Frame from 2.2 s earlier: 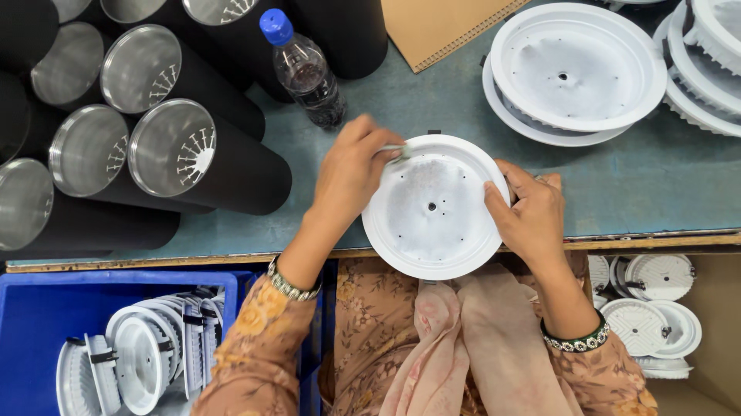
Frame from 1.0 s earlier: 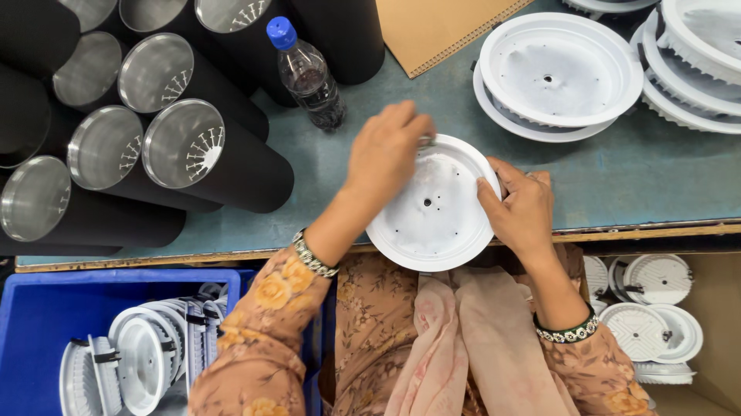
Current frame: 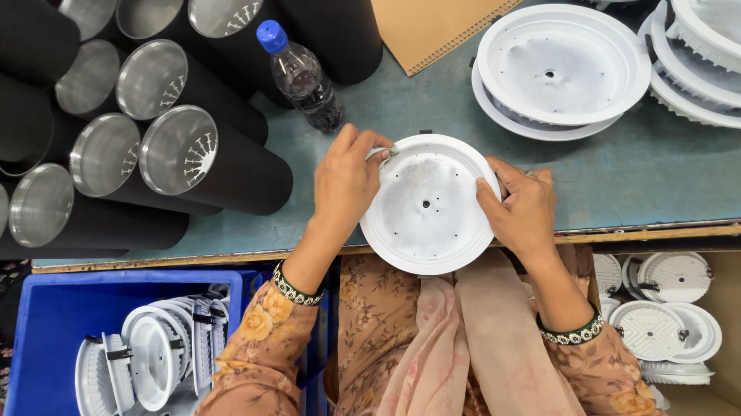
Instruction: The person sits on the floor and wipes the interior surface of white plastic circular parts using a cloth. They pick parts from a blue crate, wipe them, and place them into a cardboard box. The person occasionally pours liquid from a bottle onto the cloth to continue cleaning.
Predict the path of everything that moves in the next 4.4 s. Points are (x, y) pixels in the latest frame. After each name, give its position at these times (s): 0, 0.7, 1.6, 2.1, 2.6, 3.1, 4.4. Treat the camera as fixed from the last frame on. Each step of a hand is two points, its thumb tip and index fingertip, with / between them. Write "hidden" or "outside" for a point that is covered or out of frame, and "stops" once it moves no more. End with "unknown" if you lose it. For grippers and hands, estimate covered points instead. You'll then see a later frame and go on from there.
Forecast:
small pale green cloth: (384, 151) (396, 144) (390, 149) (378, 196) (366, 242) (411, 146) (394, 264)
left hand: (385, 151)/(388, 145) (400, 145)/(396, 136) (394, 153)/(387, 142) (443, 140)/(445, 129) (361, 233)/(376, 224) (414, 153)/(419, 147) (384, 273)/(400, 272)

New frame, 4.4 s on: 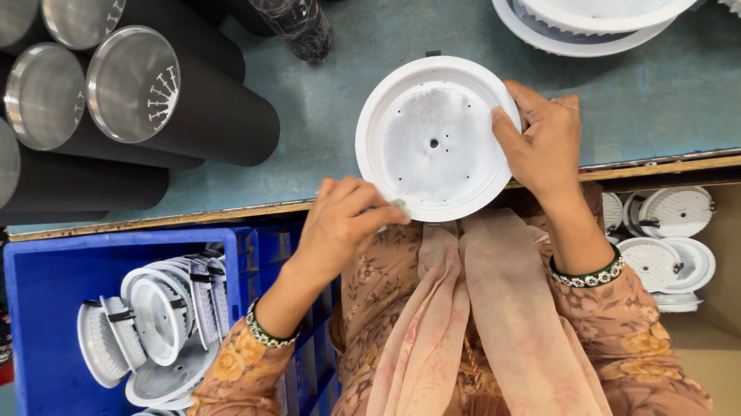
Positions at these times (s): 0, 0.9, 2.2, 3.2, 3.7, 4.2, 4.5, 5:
small pale green cloth: (396, 210) (465, 225) hidden (458, 78) (381, 113) (368, 120) (360, 124) (349, 131)
left hand: (385, 221)/(404, 219) (452, 220)/(468, 221) (481, 204)/(499, 199) (461, 96)/(482, 75) (376, 111)/(385, 91) (413, 66)/(427, 54) (376, 76)/(391, 68) (352, 115)/(361, 106)
right hand: (492, 114)/(492, 93) (492, 115)/(494, 92) (522, 83)/(493, 96) (488, 122)/(491, 96) stops

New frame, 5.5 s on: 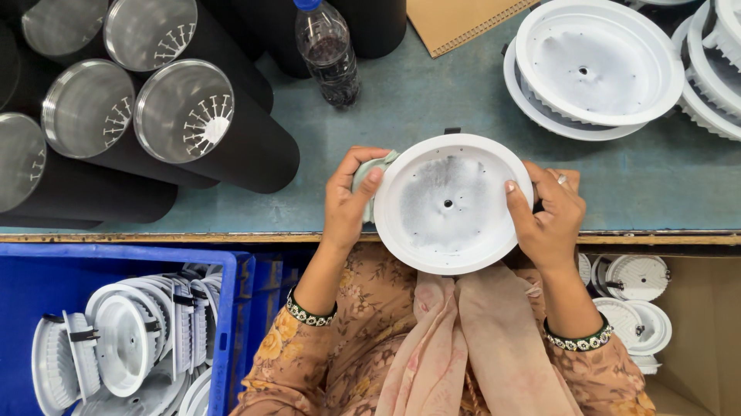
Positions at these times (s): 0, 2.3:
white round plastic housing: (452, 203) outside
left hand: (383, 171)/(388, 157) outside

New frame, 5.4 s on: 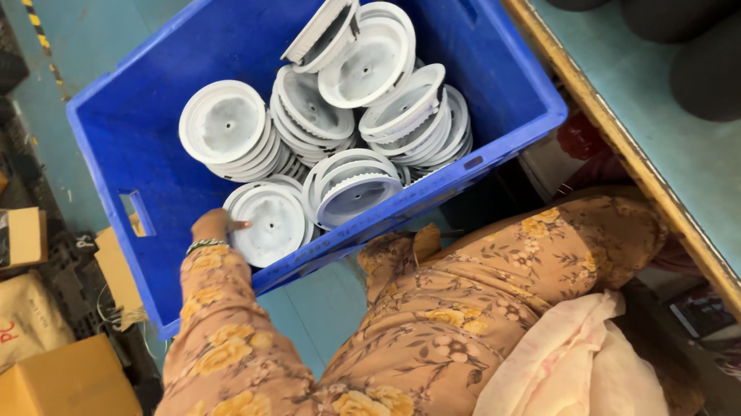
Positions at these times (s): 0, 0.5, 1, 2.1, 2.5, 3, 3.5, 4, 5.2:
white round plastic housing: (269, 222) (261, 221) (295, 232) hidden hidden hidden hidden hidden hidden
small pale green cloth: hidden hidden (351, 146) outside outside outside outside outside outside
left hand: (255, 228)/(227, 229) (242, 215)/(217, 211) (366, 166)/(378, 151) outside outside outside outside outside outside

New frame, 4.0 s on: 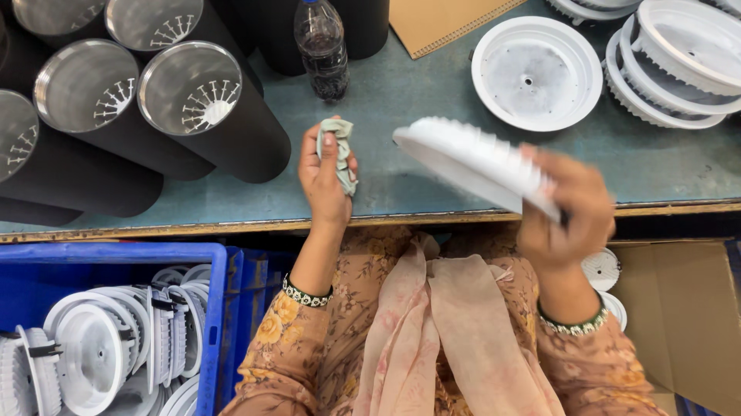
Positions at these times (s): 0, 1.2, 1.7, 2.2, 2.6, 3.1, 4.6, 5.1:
white round plastic housing: (475, 165) (439, 170) (445, 170) (445, 170) (443, 168) (441, 171) stops
small pale green cloth: (338, 150) (390, 121) (468, 109) (444, 95) (367, 171) (419, 102) (423, 99) (381, 126)
left hand: (331, 136)/(340, 123) (405, 118)/(400, 110) (474, 119)/(479, 109) (453, 97)/(448, 93) (375, 166)/(376, 156) (425, 106)/(423, 97) (423, 104)/(421, 96) (389, 128)/(385, 121)
right hand: (524, 179)/(547, 184) (486, 166)/(488, 138) (495, 173)/(494, 139) stops

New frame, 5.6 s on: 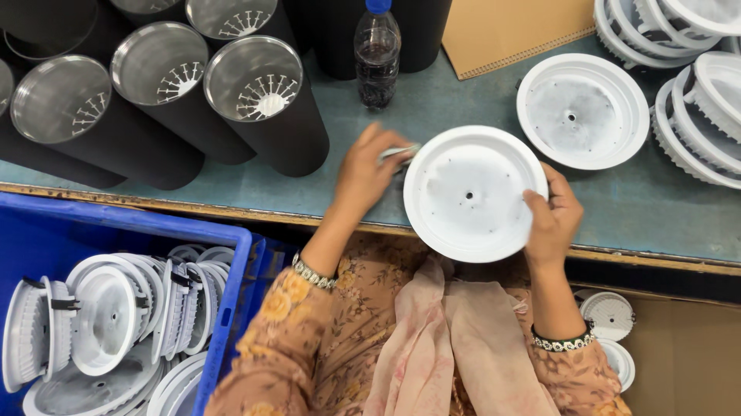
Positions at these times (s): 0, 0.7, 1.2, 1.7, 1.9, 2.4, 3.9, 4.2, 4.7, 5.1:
white round plastic housing: (475, 194) (447, 185) stops
small pale green cloth: (398, 154) (362, 148) (363, 146) (371, 144) (369, 145) (369, 149) (365, 151) stops
clear plastic bottle with blue cap: (377, 54) (377, 54) (401, 45) (431, 89) (428, 87) (432, 67) (428, 50) (427, 55) (427, 62) (423, 82)
left hand: (412, 149)/(408, 143) (361, 142)/(360, 121) (365, 140)/(359, 123) (372, 141)/(372, 121) (370, 138)/(375, 124) (369, 137)/(375, 126) (366, 138)/(372, 127) (365, 138)/(372, 126) (361, 138)/(368, 126) (360, 139)/(366, 125)
right hand: (526, 192)/(532, 164) (393, 95)/(421, 33) (383, 81)/(401, 25) (433, 112)/(419, 61) (433, 108)/(413, 61) (436, 84)/(405, 60) (409, 65)/(379, 65) unknown

